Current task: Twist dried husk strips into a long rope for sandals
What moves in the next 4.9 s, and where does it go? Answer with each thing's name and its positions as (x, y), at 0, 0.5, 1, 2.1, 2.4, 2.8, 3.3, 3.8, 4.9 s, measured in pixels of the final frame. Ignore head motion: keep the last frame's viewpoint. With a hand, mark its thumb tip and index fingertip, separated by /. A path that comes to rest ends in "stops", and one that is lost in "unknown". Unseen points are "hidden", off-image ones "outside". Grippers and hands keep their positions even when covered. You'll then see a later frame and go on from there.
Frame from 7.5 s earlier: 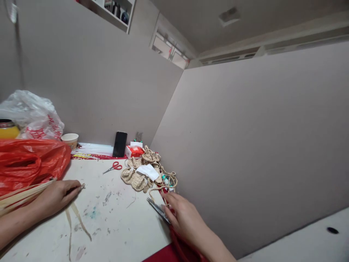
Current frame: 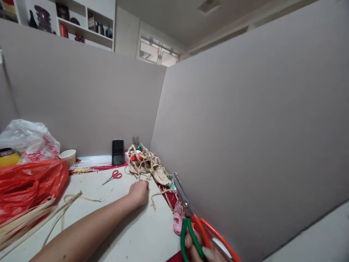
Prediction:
large scissors with orange and green handles: hidden hidden hidden (143, 205) (137, 217) (105, 215) stops
thin husk fiber string: (148, 186) (126, 194) (99, 210) (91, 221) (83, 210) (73, 212) (68, 195) (82, 190) (103, 181)
left hand: (150, 193)/(147, 190) (128, 188)/(124, 188) (102, 200)/(99, 206) (97, 215)/(93, 221) (82, 200)/(81, 205) (75, 199)/(75, 204) (64, 194)/(69, 200) (77, 192)/(83, 200) (90, 203)/(85, 216)

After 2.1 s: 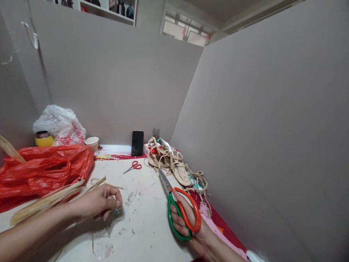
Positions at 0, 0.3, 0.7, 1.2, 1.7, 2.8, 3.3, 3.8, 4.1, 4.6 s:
large scissors with orange and green handles: (173, 200) (164, 210) (140, 207) stops
thin husk fiber string: (118, 207) (112, 195) (107, 198) (101, 180) (111, 176) (131, 170) (117, 181) (126, 181) (134, 176) (120, 185)
left hand: (125, 202)/(120, 207) (112, 186)/(110, 190) (109, 185)/(107, 190) (99, 179)/(101, 184) (108, 178)/(112, 186) (117, 189)/(112, 200) (116, 187)/(117, 193) (122, 194)/(118, 200) (114, 184)/(116, 178) (120, 190)/(117, 194)
right hand: (174, 193)/(174, 211) (167, 215)/(176, 219) (150, 205)/(151, 190) (101, 172)/(112, 178) (109, 160)/(114, 167) (147, 147)/(152, 154) (118, 171)/(122, 177) (137, 158)/(140, 161) (134, 160)/(138, 165) (120, 174)/(123, 180)

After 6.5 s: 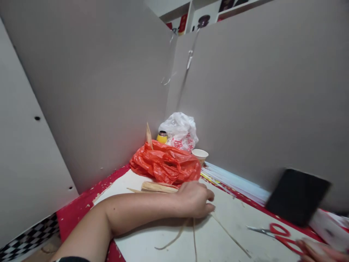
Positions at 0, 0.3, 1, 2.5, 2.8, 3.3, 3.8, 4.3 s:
bunch of dried husk strips: (192, 222) (187, 219) (204, 218) (213, 246) (213, 245) (211, 246) (212, 245) (212, 229)
thin husk fiber string: hidden hidden (278, 257) (267, 253) (276, 252) (263, 251) (266, 252) (281, 244)
left hand: (217, 208)/(211, 201) (210, 207)/(204, 205) (226, 197)/(221, 200) (273, 244)/(260, 245) (269, 235)/(262, 239) (267, 238)/(262, 243) (276, 244)/(259, 243) (260, 209)/(248, 209)

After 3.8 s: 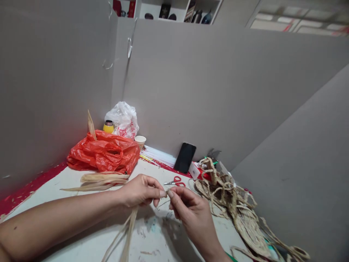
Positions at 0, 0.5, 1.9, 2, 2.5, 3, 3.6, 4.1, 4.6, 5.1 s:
bunch of dried husk strips: (134, 213) (132, 200) (135, 216) (131, 217) (121, 226) (131, 222) (138, 223) (129, 223) (139, 224) (132, 224)
thin husk fiber string: (165, 199) (172, 190) (167, 199) (166, 198) (173, 209) (164, 197) (176, 205) (162, 195) (173, 207) (166, 197)
left hand: (169, 192)/(163, 195) (162, 173)/(158, 176) (170, 191)/(161, 193) (170, 190)/(160, 192) (176, 214)/(166, 217) (167, 190)/(161, 195) (176, 207)/(170, 210) (162, 191)/(160, 196) (175, 209)/(169, 210) (170, 197)/(163, 199)
right hand: (169, 192)/(168, 197) (174, 185)/(172, 194) (167, 196)/(168, 207) (168, 199)/(167, 206) (177, 203)/(177, 212) (168, 206)/(167, 217) (177, 196)/(183, 211) (168, 209)/(166, 216) (173, 201)/(174, 214) (169, 209)/(168, 217)

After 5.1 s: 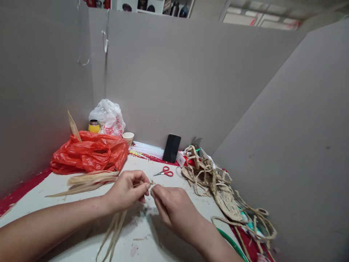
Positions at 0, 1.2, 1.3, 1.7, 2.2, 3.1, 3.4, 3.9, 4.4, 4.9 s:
bunch of dried husk strips: (120, 217) (126, 208) (126, 208) (126, 208) (127, 204) (116, 216) (124, 219) (128, 219) (128, 228) (128, 226)
thin husk fiber string: (151, 187) (151, 182) (152, 182) (152, 181) (151, 181) (155, 206) (158, 209) (155, 204) (157, 210) (154, 203)
left hand: (153, 186)/(149, 189) (150, 179)/(148, 180) (150, 180)/(148, 180) (151, 180)/(149, 181) (148, 180)/(147, 181) (157, 214)/(152, 209) (157, 214)/(156, 211) (159, 207)/(154, 204) (159, 213)/(152, 208) (157, 212)/(150, 199)
right hand: (154, 197)/(154, 205) (155, 188)/(152, 192) (153, 191)/(152, 192) (154, 190)/(149, 192) (152, 188)/(149, 194) (162, 205)/(157, 211) (167, 209)/(159, 212) (166, 207)/(154, 209) (165, 213)/(156, 217) (164, 213)/(153, 216)

